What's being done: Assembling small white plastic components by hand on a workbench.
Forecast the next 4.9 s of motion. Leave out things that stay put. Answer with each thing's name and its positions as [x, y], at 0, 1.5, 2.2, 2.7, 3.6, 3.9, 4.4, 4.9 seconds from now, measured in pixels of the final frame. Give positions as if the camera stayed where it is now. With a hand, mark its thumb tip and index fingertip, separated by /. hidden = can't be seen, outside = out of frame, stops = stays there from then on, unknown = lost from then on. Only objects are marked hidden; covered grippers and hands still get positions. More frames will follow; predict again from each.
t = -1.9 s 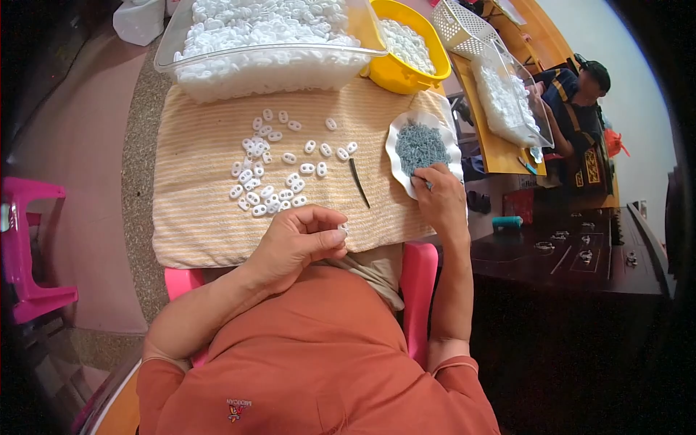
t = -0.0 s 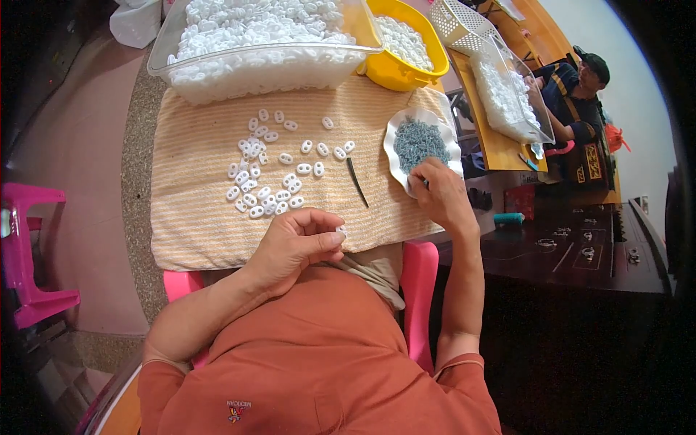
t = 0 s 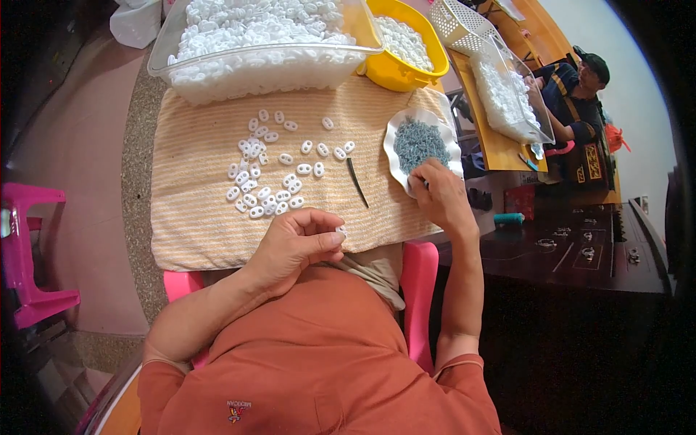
small metal spring: hidden [415, 178] [375, 215] [343, 225] hidden hidden [338, 214] hidden
left hand: [336, 235]/[340, 224] [335, 233]/[338, 222] [338, 232]/[346, 226] [340, 232]/[348, 235] [332, 219]/[335, 224] stops
right hand: [416, 180]/[419, 182] [421, 179]/[419, 174] [381, 213]/[378, 210] [351, 234]/[349, 228] [363, 196]/[364, 194] [354, 182]/[356, 178] [334, 170]/[335, 164] [347, 199]/[344, 194]

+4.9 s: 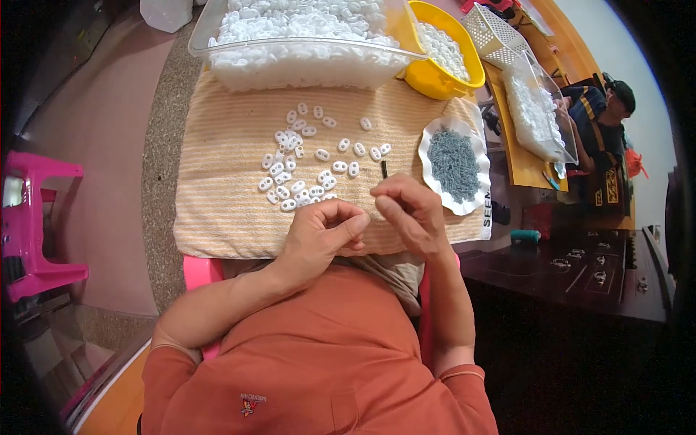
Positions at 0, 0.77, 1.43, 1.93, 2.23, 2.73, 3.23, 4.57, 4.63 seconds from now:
small metal spring: [372, 196] [374, 210] [367, 209] hidden hidden hidden hidden hidden hidden
left hand: [364, 217]/[366, 220] [358, 213]/[362, 208] stops
right hand: [381, 201]/[378, 196] [381, 209]/[377, 206] [374, 212]/[372, 215] [374, 212]/[369, 213] [372, 214]/[368, 214] stops

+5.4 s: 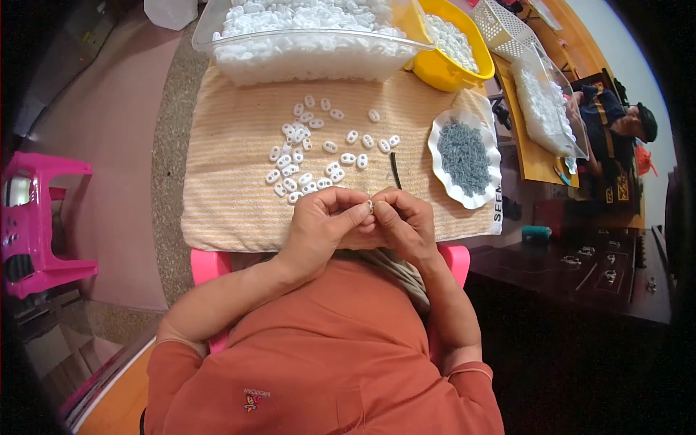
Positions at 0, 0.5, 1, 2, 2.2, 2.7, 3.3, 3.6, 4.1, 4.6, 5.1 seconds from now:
white oval two-hole plastic shell: [368, 141] [368, 141] [368, 141] [368, 141] [368, 141] [368, 141] [364, 140] [372, 143] [381, 162] [390, 182] [398, 200]
right hand: [379, 204]/[371, 210] [378, 207]/[372, 204] [381, 205]/[374, 205] [380, 206]/[372, 202] [380, 208]/[374, 198] [398, 176]/[397, 167] [375, 143]/[377, 138] [379, 150]/[381, 142] [413, 194]/[407, 185] [406, 221]/[403, 207] [400, 210]/[398, 193]

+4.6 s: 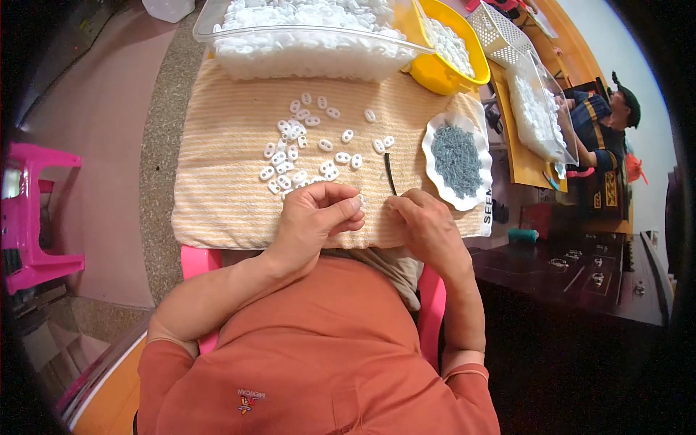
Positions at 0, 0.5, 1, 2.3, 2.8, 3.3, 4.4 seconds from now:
white plastic cord-lock insert: [362, 202] [361, 202] [363, 206] [366, 210] [366, 211] [367, 213] [369, 219]
white oval two-hole plastic shell: [384, 182] [391, 200] [381, 203] [381, 207] [375, 209] [376, 211] [378, 216]
right hand: [399, 221]/[396, 208] [392, 210]/[391, 193] [380, 212]/[378, 189] [381, 216]/[376, 193] [377, 219]/[370, 196] [377, 220]/[370, 197] [379, 227]/[371, 202]

